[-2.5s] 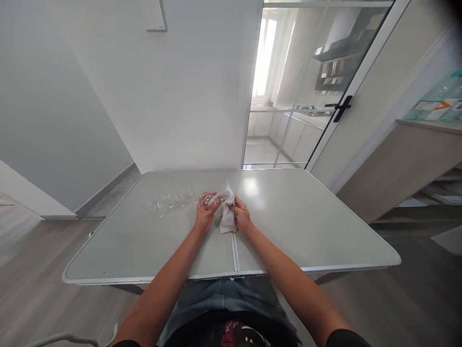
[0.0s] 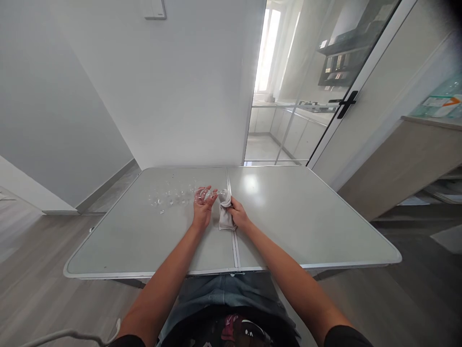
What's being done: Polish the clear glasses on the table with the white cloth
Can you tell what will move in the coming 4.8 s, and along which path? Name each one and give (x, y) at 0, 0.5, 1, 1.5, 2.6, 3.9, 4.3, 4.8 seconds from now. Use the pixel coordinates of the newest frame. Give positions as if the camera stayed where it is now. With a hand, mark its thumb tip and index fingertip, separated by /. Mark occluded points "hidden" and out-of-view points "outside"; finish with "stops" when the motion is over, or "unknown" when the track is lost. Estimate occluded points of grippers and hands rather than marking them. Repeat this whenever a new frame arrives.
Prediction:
white cloth: (226, 212) (226, 212) (226, 213) (226, 214) (232, 222) (251, 210) stops
clear stemmed glass: (209, 195) (209, 195) (208, 195) (208, 194) (219, 200) (255, 189) stops
left hand: (213, 199)/(205, 190) (213, 199)/(205, 189) (213, 199)/(204, 189) (210, 198)/(203, 188) (220, 204)/(213, 188) (223, 200)/(224, 197) (227, 204)/(226, 207) (213, 197)/(211, 203)
right hand: (226, 208)/(221, 196) (226, 207)/(221, 197) (226, 207)/(221, 195) (227, 209)/(222, 203) (224, 206)/(228, 199) (250, 195)/(250, 196) stops

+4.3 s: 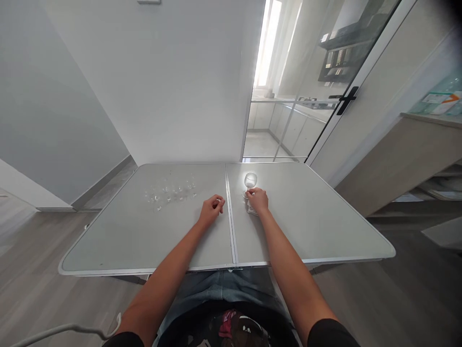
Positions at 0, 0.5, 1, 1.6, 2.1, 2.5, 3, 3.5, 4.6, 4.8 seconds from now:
white cloth: (248, 206) (249, 206) (249, 207) (250, 207) (258, 220) (234, 211) (230, 212) (222, 211) (220, 215) (226, 209)
clear stemmed glass: (191, 187) (191, 187) (191, 187) (192, 187) (202, 189) (210, 194) stops
left hand: (225, 201)/(224, 204) (210, 194)/(209, 200) (199, 194)/(192, 190) (204, 191)/(195, 187) (209, 191)/(206, 192) (220, 196)/(218, 201) (228, 204)/(222, 203) (215, 194)/(207, 199) (211, 192)/(205, 201) (207, 189)/(201, 198)
right hand: (247, 192)/(247, 195) (248, 192)/(248, 194) (247, 194)/(248, 193) (245, 197)/(254, 191) (244, 198)/(254, 202) (239, 194)/(240, 190) (235, 200)/(234, 190) (229, 202)/(225, 199) (224, 210)/(221, 206) (226, 203)/(226, 193)

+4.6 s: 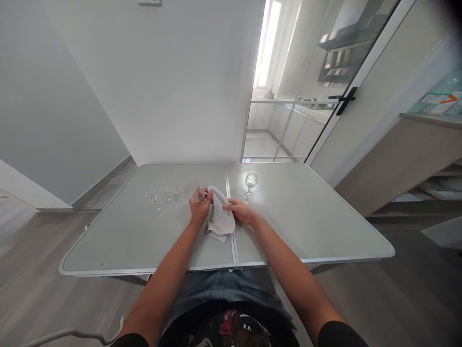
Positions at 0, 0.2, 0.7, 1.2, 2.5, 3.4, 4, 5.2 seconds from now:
white cloth: (220, 215) (226, 208) (230, 199) (228, 194) (229, 199) (229, 202) (229, 202) hidden
clear stemmed glass: (210, 198) (212, 195) (219, 194) (224, 200) stops
left hand: (211, 192)/(205, 201) (208, 189)/(202, 198) (219, 196)/(214, 200) (223, 207)/(218, 196) (227, 207)/(221, 197) stops
right hand: (224, 210)/(221, 206) (227, 203)/(226, 193) (237, 190)/(244, 194) (235, 198)/(236, 195) (236, 197)/(238, 200) (240, 192)/(239, 200) (239, 193)/(238, 199) unknown

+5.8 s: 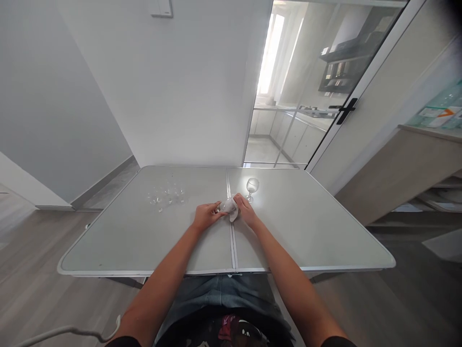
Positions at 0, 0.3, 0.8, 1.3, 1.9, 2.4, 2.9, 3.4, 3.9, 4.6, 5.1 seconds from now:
white cloth: (231, 208) (230, 205) (231, 206) (232, 209) (232, 211) (228, 201) (232, 199) (231, 200) (234, 192) (229, 203) (227, 200)
clear stemmed glass: (227, 206) (226, 205) (228, 205) (228, 207) (228, 210) (224, 203) (228, 203) (232, 209) (225, 199) (232, 213) (220, 195)
left hand: (226, 213)/(222, 203) (227, 212)/(222, 203) (227, 213)/(222, 203) (227, 214)/(222, 204) (227, 216)/(224, 206) (225, 209)/(220, 201) (223, 205)/(223, 211) (227, 212)/(229, 218) (218, 199)/(224, 205) (230, 214)/(222, 223) (216, 198)/(223, 198)
right hand: (237, 197)/(237, 205) (236, 200)/(239, 204) (242, 196)/(240, 204) (241, 196)/(240, 206) (238, 198)/(238, 207) (232, 200)/(237, 203) (241, 196)/(240, 194) (242, 198)/(236, 196) (234, 201)/(230, 195) (237, 199)/(237, 204) (228, 205)/(226, 204)

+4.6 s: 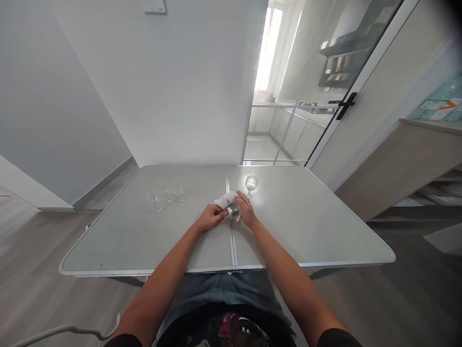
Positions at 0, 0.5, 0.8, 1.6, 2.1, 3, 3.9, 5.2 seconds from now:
white cloth: (227, 201) (226, 199) (235, 190) (232, 202) (229, 207) (239, 204) (237, 186) (231, 202)
clear stemmed glass: (231, 211) (218, 194) (219, 194) (230, 209) (218, 189) (234, 205) (228, 203) (234, 208)
left hand: (228, 213)/(221, 221) (215, 197)/(221, 197) (220, 200)/(223, 204) (227, 214)/(226, 219) (216, 198)/(216, 202) (226, 211)/(226, 213) (222, 203)/(222, 205) (226, 211)/(226, 214)
right hand: (236, 198)/(236, 203) (227, 204)/(225, 203) (225, 208)/(222, 207) (234, 201)/(234, 206) (237, 195)/(231, 196) (241, 192)/(237, 197) (236, 203)/(240, 194) (240, 196)/(236, 203)

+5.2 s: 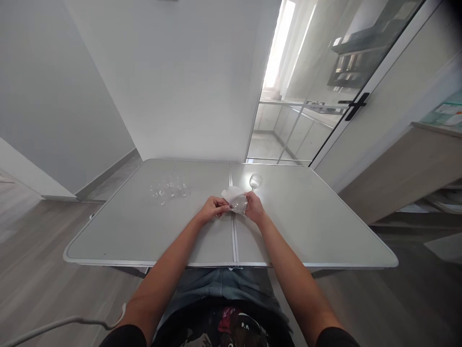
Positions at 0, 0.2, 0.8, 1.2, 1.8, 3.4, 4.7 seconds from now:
white cloth: (235, 199) (231, 201) (229, 198) (229, 197) (231, 209) hidden (230, 212)
clear stemmed glass: (237, 204) (226, 188) (229, 193) (225, 194) (224, 192) (218, 196) (216, 194)
left hand: (230, 208)/(229, 210) (223, 195)/(223, 198) (229, 200)/(229, 210) (229, 203)/(226, 210) (226, 199)/(222, 200) (218, 198)/(220, 188) (217, 198)/(220, 189)
right hand: (243, 194)/(240, 200) (240, 196)/(230, 194) unknown

